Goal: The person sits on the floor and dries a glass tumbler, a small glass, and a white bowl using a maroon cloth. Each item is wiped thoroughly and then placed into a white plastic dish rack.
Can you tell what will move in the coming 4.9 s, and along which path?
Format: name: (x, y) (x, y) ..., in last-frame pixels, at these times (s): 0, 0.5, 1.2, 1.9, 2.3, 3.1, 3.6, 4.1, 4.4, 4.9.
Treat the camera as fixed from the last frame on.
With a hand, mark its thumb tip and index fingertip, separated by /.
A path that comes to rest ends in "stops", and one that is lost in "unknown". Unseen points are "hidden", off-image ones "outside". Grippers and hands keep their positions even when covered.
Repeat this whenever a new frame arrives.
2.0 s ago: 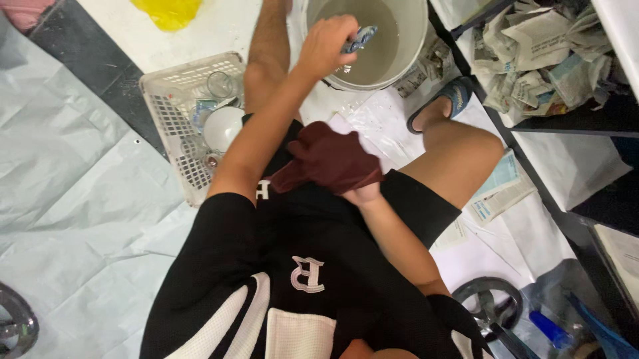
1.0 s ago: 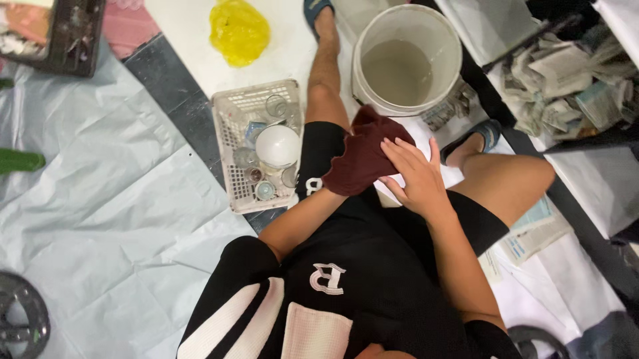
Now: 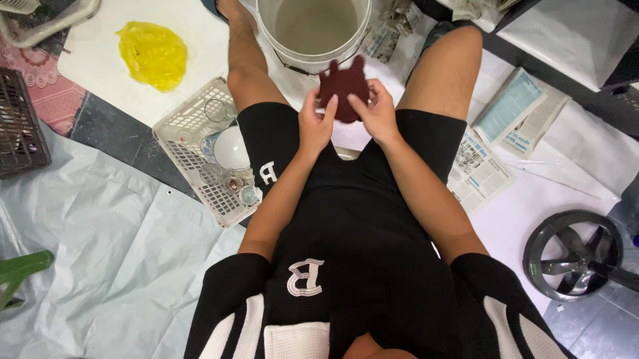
maroon cloth: (343, 90) (338, 103) (336, 97) (333, 103) (342, 112) (349, 113) (344, 100) (345, 99) (344, 90) (346, 107)
left hand: (334, 100)/(324, 87) (331, 105)/(332, 98) (331, 103)/(333, 108) (343, 111)/(339, 103) (333, 105)/(335, 99) (338, 103)/(337, 105) (324, 96)/(312, 86) (334, 97)/(336, 94) (344, 102)/(338, 95) (333, 105)/(336, 96)
right hand: (351, 96)/(356, 87) (347, 101)/(348, 85) (343, 98)/(349, 95) (348, 105)/(348, 93) (353, 97)/(351, 93) (360, 100)/(362, 99) (364, 91)/(364, 84) (350, 103)/(366, 69) (356, 102)/(357, 87) (361, 98)/(363, 96)

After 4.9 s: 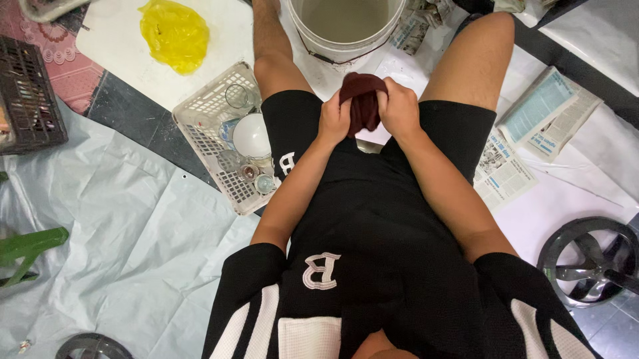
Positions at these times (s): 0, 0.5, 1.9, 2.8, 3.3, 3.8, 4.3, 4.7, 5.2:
maroon cloth: (362, 98) (358, 95) (352, 81) (360, 89) (362, 102) (378, 89) (402, 90) (510, 74) (485, 48)
small white and blue saucer: hidden hidden hidden hidden hidden (354, 95) (367, 72) (395, 23) hidden
left hand: (349, 96)/(353, 87) (358, 103)/(352, 95) (355, 104)/(346, 95) (358, 102)/(349, 95) (357, 105)/(340, 104) (403, 139)/(408, 122) (366, 85)/(355, 97) (366, 28)/(368, 52) outside
right hand: (379, 89)/(381, 88) (366, 100)/(386, 99) (364, 101)/(365, 91) (368, 99)/(371, 92) (369, 101)/(379, 101) (364, 101)/(365, 84) (376, 89)/(378, 57) (468, 46)/(491, 5) (435, 33)/(447, 4)

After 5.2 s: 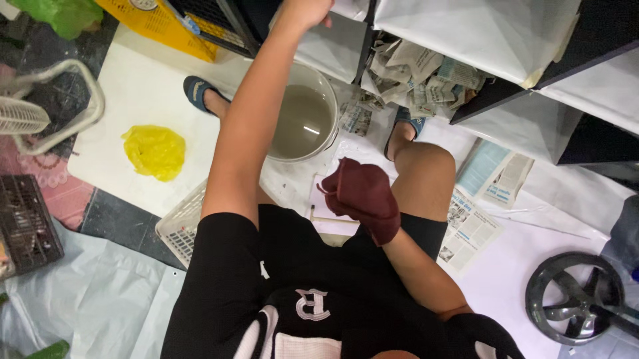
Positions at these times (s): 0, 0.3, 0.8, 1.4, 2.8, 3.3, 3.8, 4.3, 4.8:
maroon cloth: (362, 196) (355, 184) (302, 221) (198, 297) (255, 264) (265, 248) (282, 222) (326, 217) (310, 214)
large white bowl with blue motif: (227, 225) (227, 225) (227, 225) (227, 225) (182, 203) (246, 137) (252, 139) (307, 189) (338, 203)
left hand: (329, 1)/(325, 20) (330, 19)/(324, 34) (256, 170)/(253, 160) (202, 258)/(196, 261) (174, 229)/(177, 216) (247, 145)/(223, 133) (218, 156)/(235, 145) (269, 206)/(284, 190) (298, 225)/(301, 198)
right hand: (322, 191)/(327, 168) (319, 181)/(323, 167) (280, 234)/(276, 222) (185, 320)/(171, 314) (230, 281)/(232, 270) (238, 246)/(248, 253) (264, 221)/(265, 206) (315, 203)/(322, 191) (309, 218)/(316, 193)

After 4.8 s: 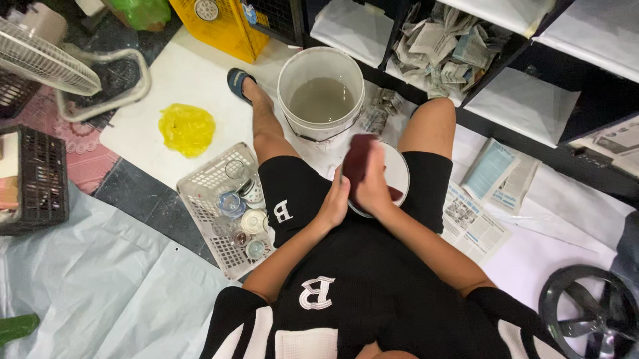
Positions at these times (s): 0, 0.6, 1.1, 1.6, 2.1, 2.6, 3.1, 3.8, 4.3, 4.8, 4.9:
maroon cloth: (359, 165) (354, 171) (349, 170) (340, 190) (413, 162) (361, 160) (335, 148) (370, 150) (339, 159) (371, 145) (374, 140)
large white bowl with blue motif: (375, 179) (356, 184) (344, 178) (329, 174) (324, 177) (335, 203) (324, 200) (318, 164) (312, 181) (332, 165) (339, 158)
left hand: (343, 181)/(345, 166) (329, 178)/(336, 165) (317, 178)/(324, 162) (293, 177)/(307, 167) (303, 177)/(313, 168) (320, 178)/(321, 170) (308, 174)/(311, 165) (307, 176)/(292, 162) (309, 175)/(312, 160) (318, 174)/(325, 173) (321, 176)/(314, 159)
right hand: (356, 171)/(369, 142) (359, 173)/(351, 160) (361, 170)/(353, 158) (353, 191)/(347, 179) (440, 162)/(426, 143) (383, 182)/(347, 143) (350, 156)/(328, 138) (354, 171)/(378, 143) (349, 169)/(348, 154) (351, 154)/(363, 138) (365, 146)/(374, 128)

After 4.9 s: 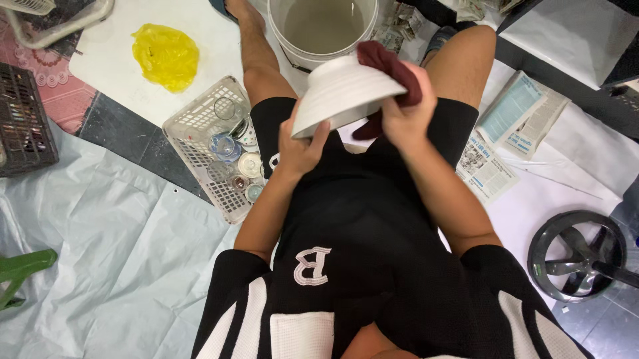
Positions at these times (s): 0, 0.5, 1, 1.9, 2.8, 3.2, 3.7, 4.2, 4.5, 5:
maroon cloth: (391, 76) (366, 94) (412, 72) (383, 70) (314, 99) (339, 127) (321, 167) (324, 150) (330, 148) (317, 175)
large white bowl with blue motif: (345, 95) (334, 111) (363, 100) (378, 124) (353, 112) (337, 118) (330, 126) (347, 126) (320, 118) (335, 124)
left hand: (324, 124)/(315, 101) (317, 117)/(324, 107) (328, 117)/(319, 84) (366, 147)/(331, 96) (310, 128)/(325, 112) (295, 130)/(310, 110) (284, 139)/(319, 123) (302, 130)/(321, 111) (274, 125)/(309, 112) (290, 126)/(309, 110)
right hand: (379, 85)/(393, 60) (371, 92)/(381, 84) (398, 78)/(418, 61) (363, 98)/(368, 86) (335, 134)/(319, 100) (356, 144)/(352, 132) (338, 170)/(321, 164) (324, 143)/(309, 135) (351, 148)/(336, 137) (331, 165)/(312, 153)

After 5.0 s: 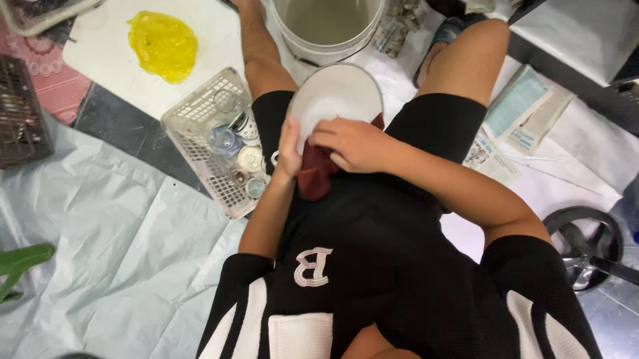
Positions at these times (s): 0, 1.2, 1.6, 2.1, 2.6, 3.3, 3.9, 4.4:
maroon cloth: (318, 168) (356, 119) (328, 105) (334, 122) (325, 142) (350, 101) (313, 98) (308, 141)
large white bowl with blue motif: (335, 115) (325, 135) (341, 157) (306, 113) (273, 113) (343, 160) (314, 139) (269, 98)
left hand: (289, 117)/(309, 100) (317, 104)/(313, 94) (327, 120)/(325, 110) (299, 92)/(289, 79) (329, 119)/(329, 100) (346, 127)/(351, 109) (305, 93)/(315, 82) (296, 103)/(312, 81)
right hand: (332, 157)/(313, 145) (367, 180)/(356, 114) (368, 124)/(316, 90) (337, 192)/(337, 134) (326, 158)/(319, 155) (362, 136)/(347, 100) (321, 159)/(309, 111) (321, 155)/(311, 154)

